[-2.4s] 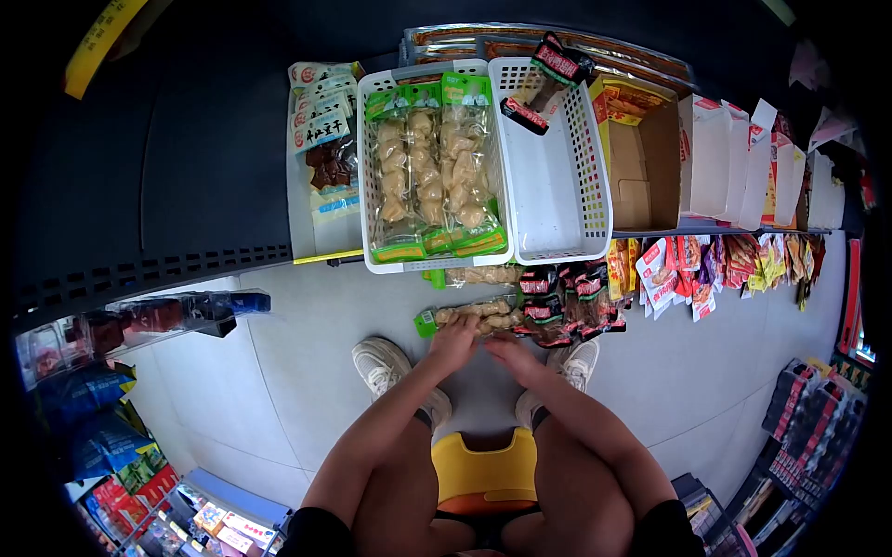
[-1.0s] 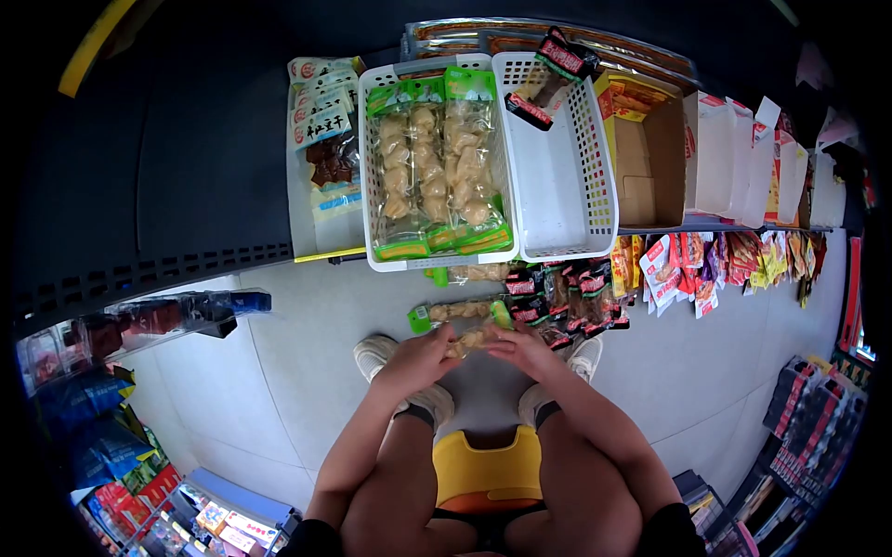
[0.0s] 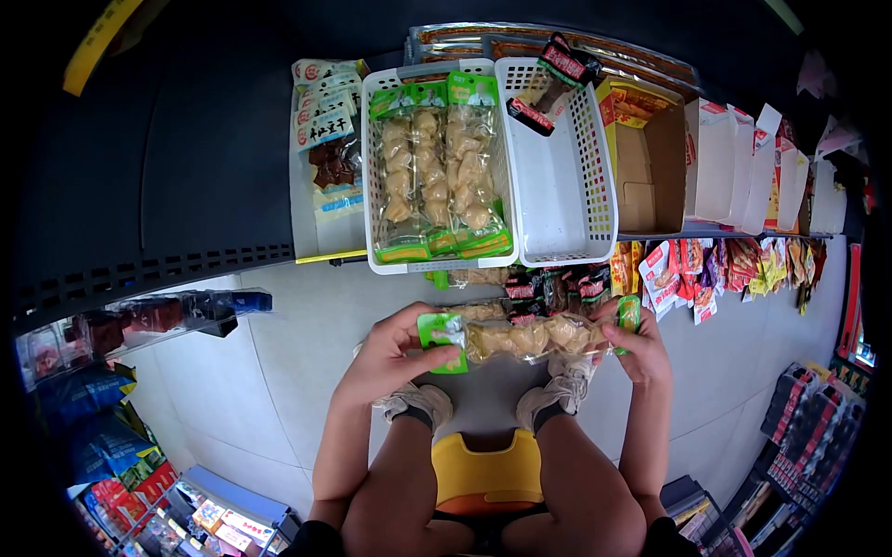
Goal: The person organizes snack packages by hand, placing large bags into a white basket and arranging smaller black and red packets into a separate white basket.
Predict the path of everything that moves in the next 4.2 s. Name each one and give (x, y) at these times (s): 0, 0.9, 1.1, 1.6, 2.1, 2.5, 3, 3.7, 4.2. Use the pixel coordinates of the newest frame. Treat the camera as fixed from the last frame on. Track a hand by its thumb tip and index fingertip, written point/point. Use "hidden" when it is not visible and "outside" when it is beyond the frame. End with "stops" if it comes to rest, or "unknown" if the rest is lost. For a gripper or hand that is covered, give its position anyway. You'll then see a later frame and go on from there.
clear snack pack with green ends: (530, 337) (479, 268) (470, 260) (454, 231) (425, 153) (426, 153) (424, 151) (430, 154) (428, 163)
left hand: (452, 353)/(451, 327) (481, 326)/(453, 261) (483, 323)/(470, 268) (469, 298)/(448, 248) (430, 180)/(406, 149) (427, 176)/(401, 149) (430, 178)/(410, 140) (432, 182)/(416, 142) (420, 181)/(390, 141)
right hand: (604, 324)/(598, 313) (502, 356)/(504, 340) (494, 355)/(496, 337) (466, 325)/(493, 248) (437, 212)/(460, 141) (433, 202)/(452, 146) (439, 230)/(447, 165) (437, 233)/(451, 170) (466, 234)/(470, 190)

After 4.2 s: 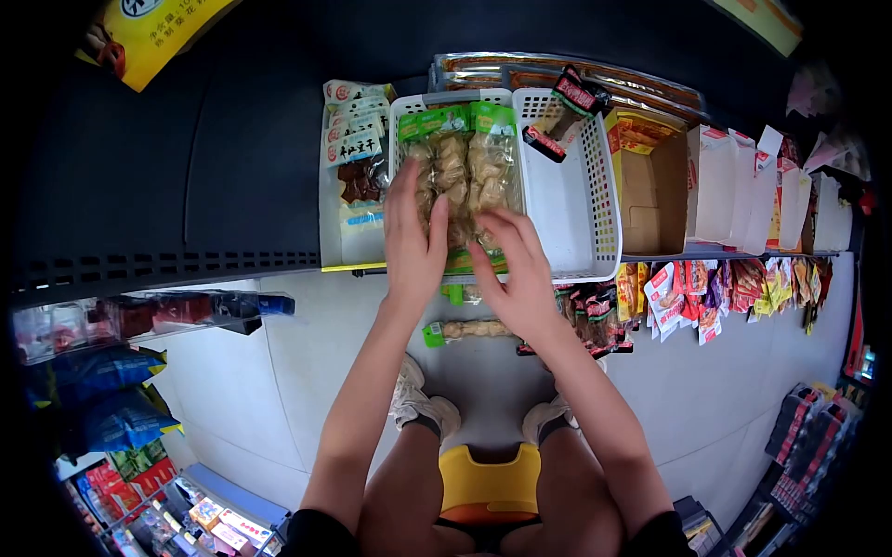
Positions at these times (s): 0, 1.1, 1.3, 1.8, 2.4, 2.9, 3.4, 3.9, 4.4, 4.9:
clear snack pack with green ends: (475, 329) (478, 327) (478, 327) (480, 331) (449, 355) (466, 352) (504, 281) (496, 273) (461, 256) (450, 252)
left hand: (443, 201)/(417, 164) (455, 342)/(459, 314) (456, 336)/(461, 316) (458, 347)/(459, 327) (419, 362)/(424, 343) (423, 338)/(420, 296) (467, 298)/(447, 256) (504, 325)/(494, 292) (500, 318)/(466, 267) (448, 297)/(440, 263)
right hand: (482, 250)/(487, 211) (505, 341)/(497, 312) (505, 333)/(497, 307) (506, 334)/(497, 308) (471, 365)/(473, 341) (490, 380)/(494, 355) (509, 348)/(510, 313) (495, 347)/(497, 318) (486, 339)/(501, 289) (478, 316)/(487, 274)

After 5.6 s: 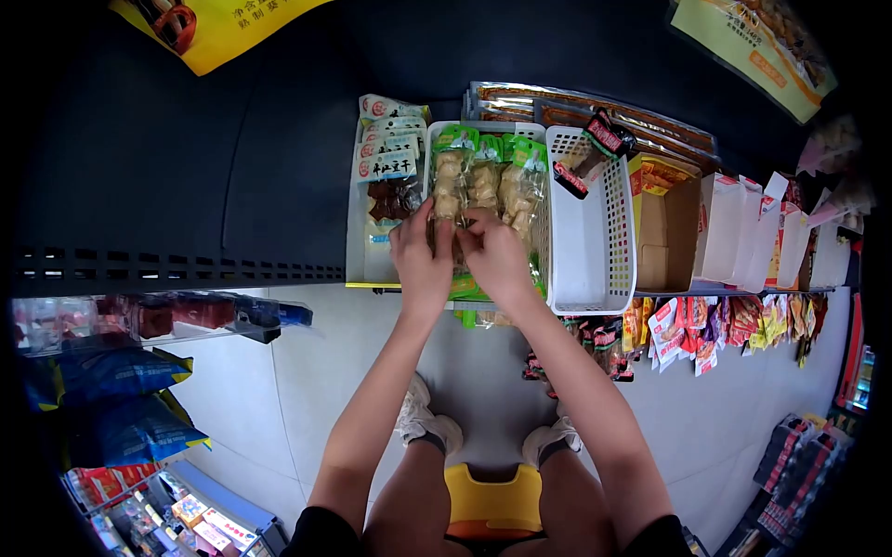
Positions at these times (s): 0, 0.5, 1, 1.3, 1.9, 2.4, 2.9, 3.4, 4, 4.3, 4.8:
clear snack pack with green ends: hidden hidden hidden hidden (504, 315) (504, 315) (502, 314) (502, 318) (503, 334) (493, 347) (495, 354)
left hand: (445, 224)/(429, 199) (441, 231)/(429, 204) (478, 287)/(458, 223) (475, 310)/(464, 230) (472, 294)/(466, 218) (494, 340)/(490, 330) (505, 337)/(506, 332) (504, 342)/(508, 328) (499, 351)/(495, 337) (490, 352)/(483, 337) (493, 353)/(485, 330)
right hand: (464, 229)/(468, 214) (465, 237)/(477, 212) (486, 304)/(495, 236) (509, 307)/(514, 236) (510, 298)/(519, 223) (526, 355)/(532, 344) (521, 332)/(518, 302) (513, 331)/(510, 310) (508, 343)/(506, 330) (504, 352)/(495, 337) (507, 355)/(499, 337)

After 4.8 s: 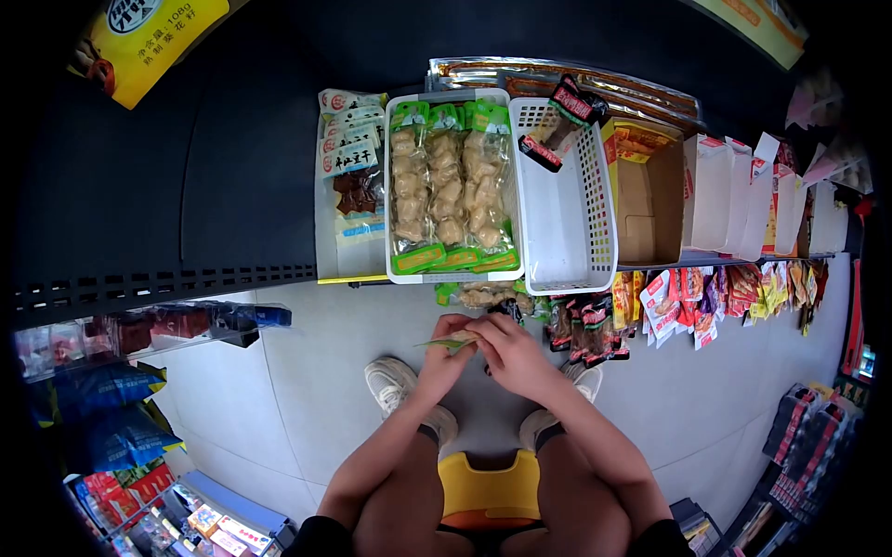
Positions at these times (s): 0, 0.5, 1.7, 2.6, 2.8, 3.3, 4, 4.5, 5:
clear snack pack with green ends: (471, 341) (497, 313) (522, 354) (453, 277) (478, 223) (494, 185) (503, 182) stops
left hand: (472, 340)/(463, 316) (492, 373)/(496, 332) (438, 287)/(446, 287) (425, 210)/(433, 191) (460, 144)/(452, 119) (498, 113)/(473, 93) (499, 148)/(500, 123) (505, 157)/(500, 124) (513, 160)/(508, 128)
right hand: (485, 341)/(474, 323) (510, 325)/(506, 301) (544, 386)/(557, 351) (493, 350)/(504, 300) (489, 321)/(515, 259) (501, 254)/(519, 206) (489, 259)/(500, 217) (477, 261)/(500, 216) (477, 263)/(499, 223)

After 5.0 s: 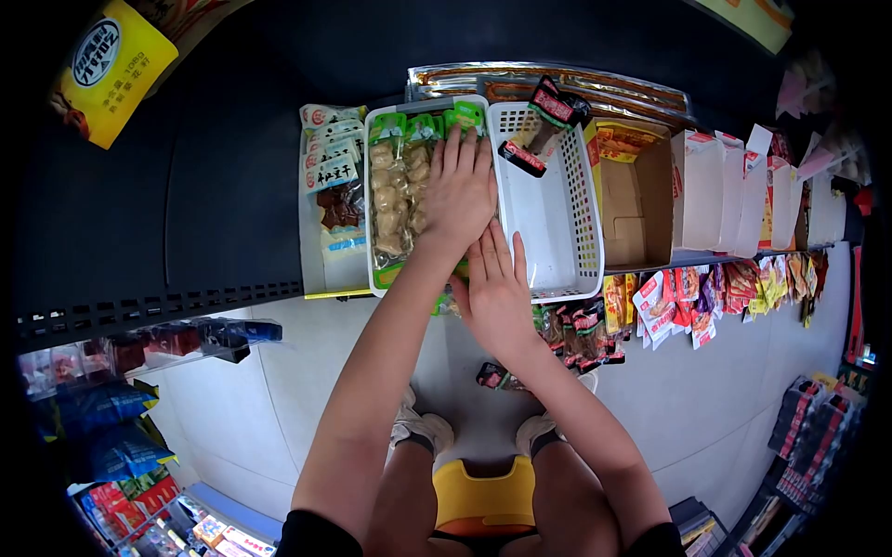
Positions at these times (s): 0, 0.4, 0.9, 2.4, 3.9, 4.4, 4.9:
clear snack pack with green ends: hidden (461, 316) (461, 316) (481, 307) (459, 375) (447, 387) (472, 386)
left hand: (492, 167)/(485, 135) (493, 168)/(487, 134) (472, 297)/(464, 282) (457, 320)/(471, 300) (423, 406)/(432, 392) (437, 427)/(443, 403) (447, 430)/(446, 402)
right hand: (458, 274)/(479, 233) (461, 274)/(480, 232) (513, 323)/(512, 312) (515, 326)/(510, 300) (505, 350)/(508, 327) (496, 333)/(504, 316) (524, 322)/(508, 288)

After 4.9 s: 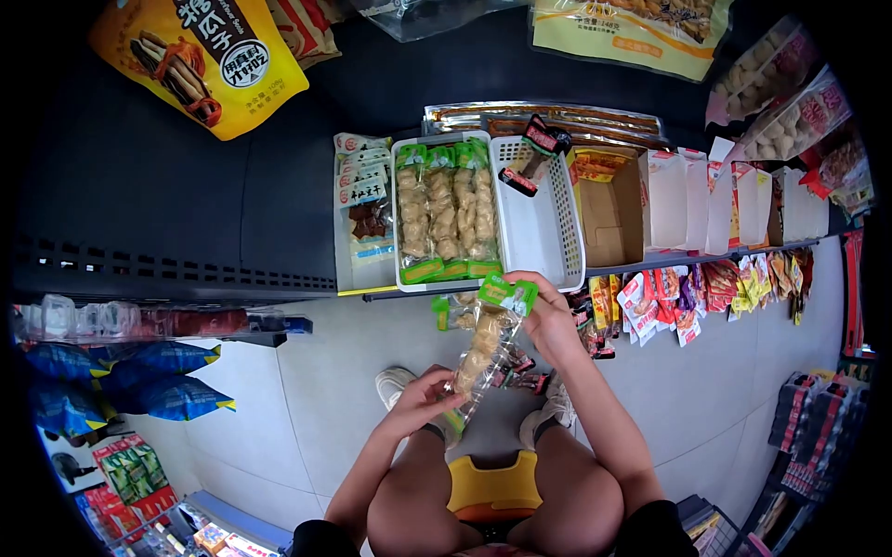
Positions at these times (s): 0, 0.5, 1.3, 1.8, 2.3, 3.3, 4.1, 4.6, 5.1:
clear snack pack with green ends: (482, 348) (478, 335) (451, 218) stops
left hand: (461, 397)/(460, 374) (466, 388)/(461, 372) (451, 252)/(432, 236) (456, 239)/(440, 209) (455, 240)/(445, 211) (463, 241)/(442, 206) (469, 298)/(468, 285) (441, 318)/(431, 306) (445, 306)/(439, 294)
right hand: (521, 299)/(508, 273) (488, 309)/(498, 254) (452, 173)/(473, 157) (447, 169)/(451, 135) (435, 176)/(440, 144) (431, 173)/(447, 149) (534, 257)/(539, 246) (513, 328)/(516, 319) (509, 306)/(516, 300)

